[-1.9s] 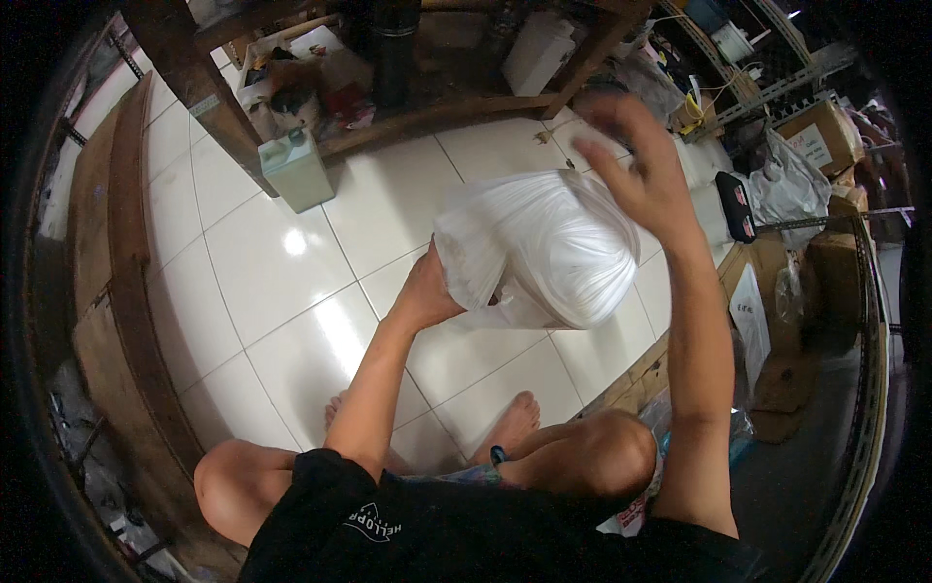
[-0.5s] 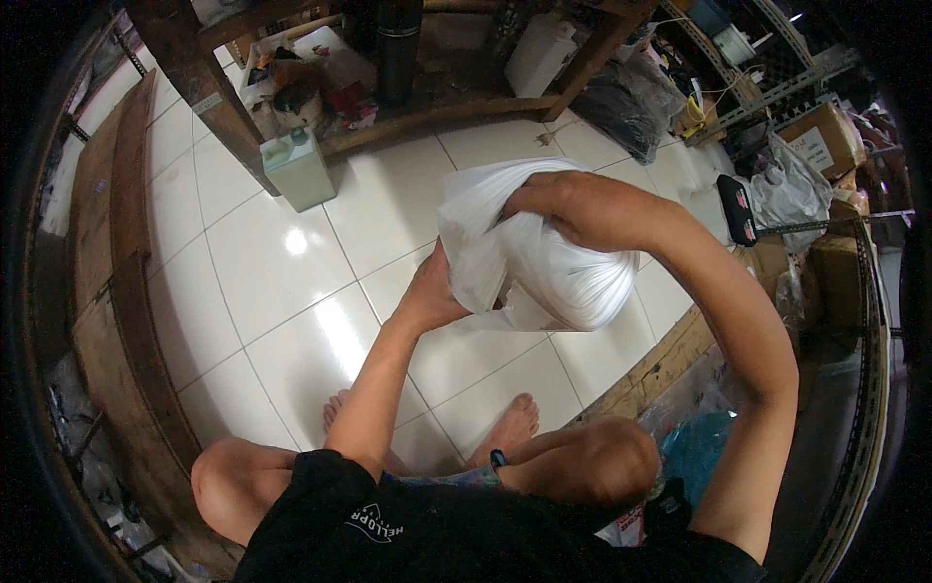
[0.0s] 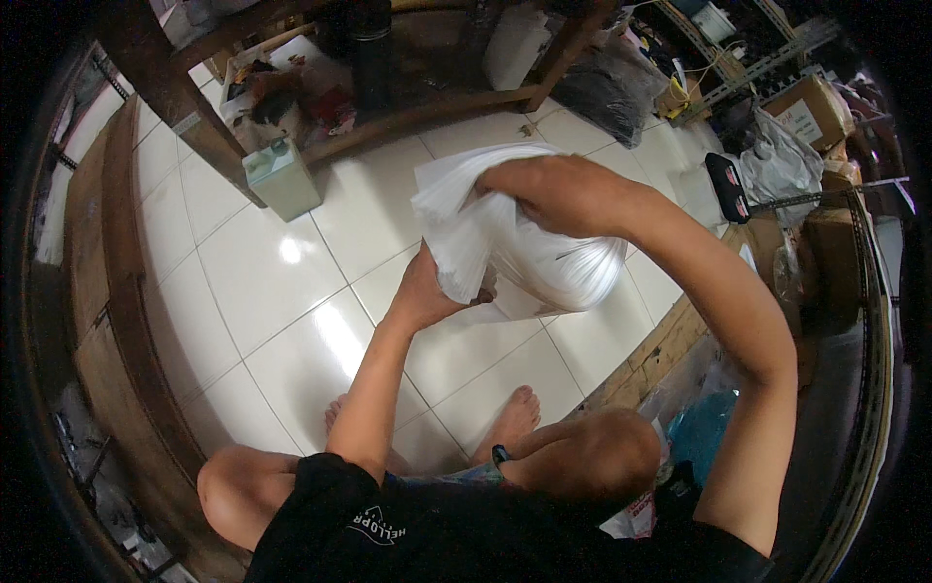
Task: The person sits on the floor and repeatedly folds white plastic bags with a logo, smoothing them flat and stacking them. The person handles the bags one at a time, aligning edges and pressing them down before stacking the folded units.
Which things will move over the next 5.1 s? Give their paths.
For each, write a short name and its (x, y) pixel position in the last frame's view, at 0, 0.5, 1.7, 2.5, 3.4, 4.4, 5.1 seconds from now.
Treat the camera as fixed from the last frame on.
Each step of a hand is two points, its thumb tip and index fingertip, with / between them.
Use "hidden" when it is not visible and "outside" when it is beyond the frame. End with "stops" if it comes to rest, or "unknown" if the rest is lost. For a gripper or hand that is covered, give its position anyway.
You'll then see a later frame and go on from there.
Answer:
stack of white plastic bags with logo: (521, 245) (522, 233) (533, 236) (535, 239) (531, 234) (517, 245) (543, 244)
left hand: (492, 298)/(463, 232) (490, 300)/(462, 231) (489, 295)/(478, 242) (498, 293)/(485, 244) (493, 280)/(485, 238) (502, 295)/(492, 248) (494, 278)/(495, 243)
right hand: (533, 204)/(497, 187) (538, 207)/(511, 182) (560, 152)/(569, 116) (508, 114)/(522, 78) (567, 170)/(576, 104) (536, 280)/(569, 147) (608, 166)/(633, 101)

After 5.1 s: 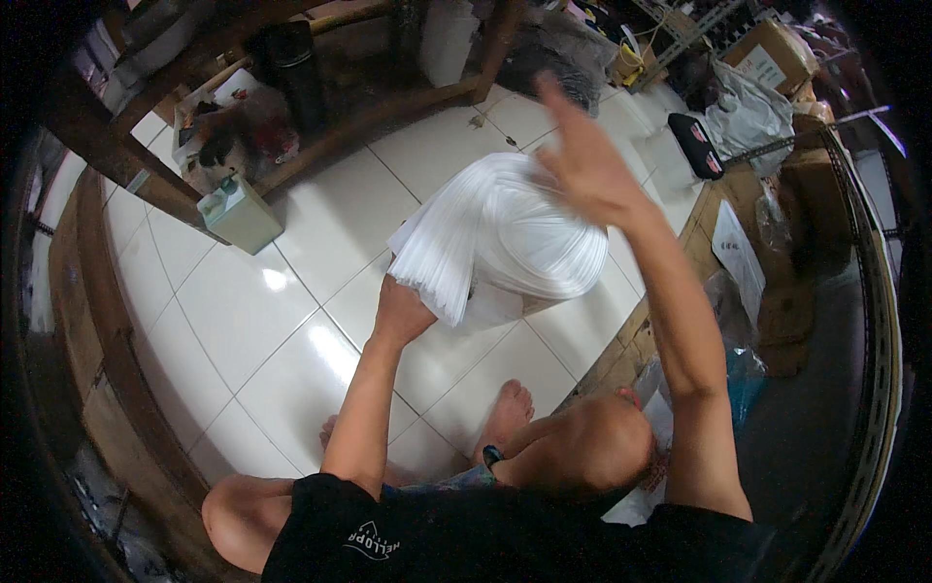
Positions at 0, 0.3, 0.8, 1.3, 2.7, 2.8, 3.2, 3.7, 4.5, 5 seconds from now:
stack of white plastic bags with logo: (498, 236) (498, 238) (499, 240) (488, 245) (478, 230) (468, 252) (442, 291) (445, 290) (461, 288) (460, 288)
left hand: (454, 279)/(448, 245) (460, 291)/(449, 254) (463, 298)/(450, 254) (462, 300)/(445, 252) (435, 221)/(434, 233) (416, 213)/(418, 224) (361, 279)/(361, 283) (355, 281)/(356, 283) (364, 277)/(342, 278) (356, 293)/(324, 284)
right hand: (539, 145)/(559, 71) (546, 137)/(563, 71) (526, 225)/(541, 125) (498, 274)/(511, 148) (536, 271)/(539, 261) (539, 262)/(538, 256) (512, 276)/(528, 259) (471, 312)/(468, 307) (555, 277)/(562, 275) (560, 276)/(567, 263)

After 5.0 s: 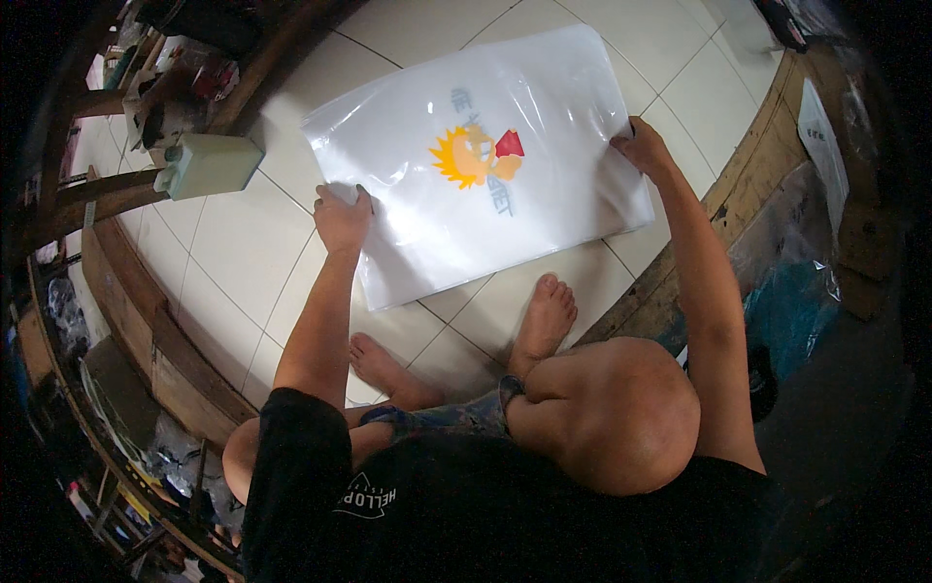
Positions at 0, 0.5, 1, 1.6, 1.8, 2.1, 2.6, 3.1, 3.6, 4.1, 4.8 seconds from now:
left hand: (360, 192)/(324, 193) (357, 198)/(337, 201) (341, 163)/(322, 155) (465, 66)/(448, 54) (458, 65)/(444, 56) (457, 66)/(446, 58) (355, 109)/(326, 100) (355, 197)/(330, 204) (356, 201)/(335, 203) (349, 204)/(323, 203) (562, 217)/(535, 175)
right hand: (611, 140)/(620, 123) (605, 141)/(612, 128) (646, 215)/(648, 221) (542, 264)/(533, 273) (511, 264)/(503, 271) (507, 266)/(498, 271) (629, 228)/(634, 226) (601, 128)/(615, 141) (577, 195)/(591, 149) (567, 206)/(581, 155) (568, 202)/(579, 154)

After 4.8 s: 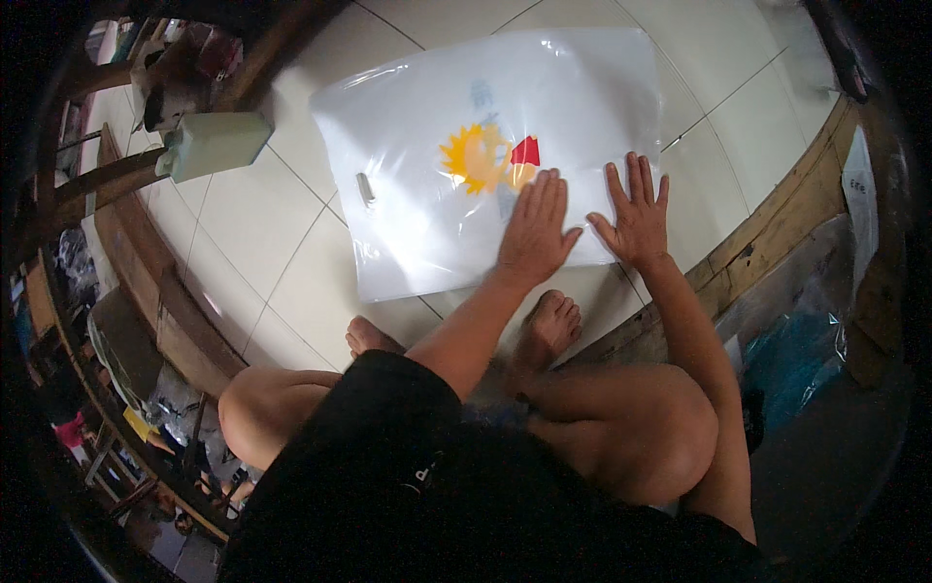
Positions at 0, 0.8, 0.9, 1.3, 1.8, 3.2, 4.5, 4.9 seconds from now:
left hand: (583, 231)/(561, 182) (436, 233)/(397, 202) (435, 235)/(396, 204) (434, 250)/(395, 218) (585, 131)/(567, 77) (475, 103)/(461, 93) (525, 171)/(513, 147) (414, 176)/(403, 160)
right hand: (593, 214)/(613, 166) (603, 174)/(623, 123) (594, 129)/(613, 75) (577, 106)/(594, 48) stops

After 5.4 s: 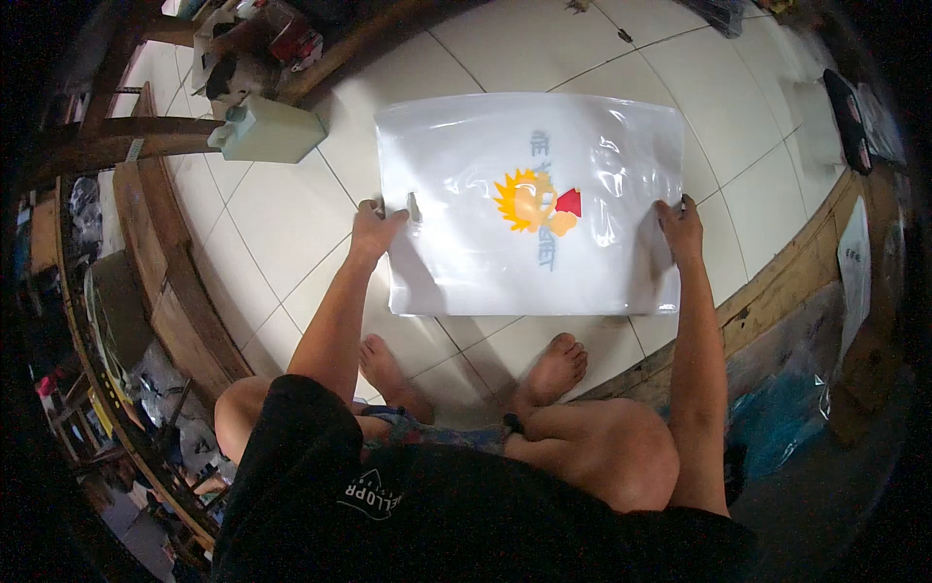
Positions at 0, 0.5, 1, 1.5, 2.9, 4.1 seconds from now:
stack of white plastic bags with logo: (534, 204) (531, 204) (534, 204) (526, 206) (460, 241) (507, 167)
left hand: (401, 210)/(376, 206) (414, 205)/(383, 199) (410, 202)/(405, 193) (417, 208)/(427, 209) (436, 229)/(428, 213) (481, 246)/(457, 196)
right hand: (660, 200)/(676, 193) (657, 199)/(668, 187) (660, 215)/(666, 200) (655, 217)/(663, 189) (473, 230)/(505, 182) (667, 273)/(660, 126)

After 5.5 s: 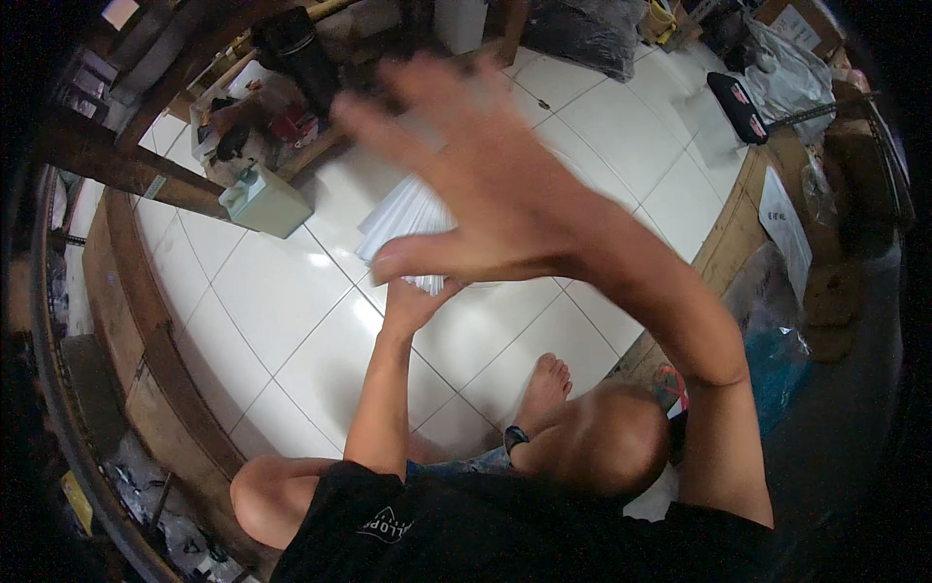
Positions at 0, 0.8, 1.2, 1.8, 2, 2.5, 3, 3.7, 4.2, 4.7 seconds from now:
stack of white plastic bags with logo: (415, 226) (543, 174) (486, 237) (510, 212) (511, 212) (515, 202) (482, 209) (518, 203) (506, 205) (524, 204)
left hand: (471, 272)/(457, 248) (492, 266)/(473, 256) (499, 271)/(472, 239) (496, 271)/(469, 230) (498, 271)/(468, 227) (497, 274)/(467, 222) (492, 274)/(467, 229) (504, 270)/(472, 221) stops
right hand: (398, 279)/(366, 119) (378, 292)/(336, 139) (379, 213)/(362, 81) (390, 119)/(403, 29) (440, 95)/(451, 7) (526, 161)/(514, 55) (434, 293)/(394, 125) (528, 186)/(531, 64) (568, 280)/(502, 222) (565, 266)/(580, 240)

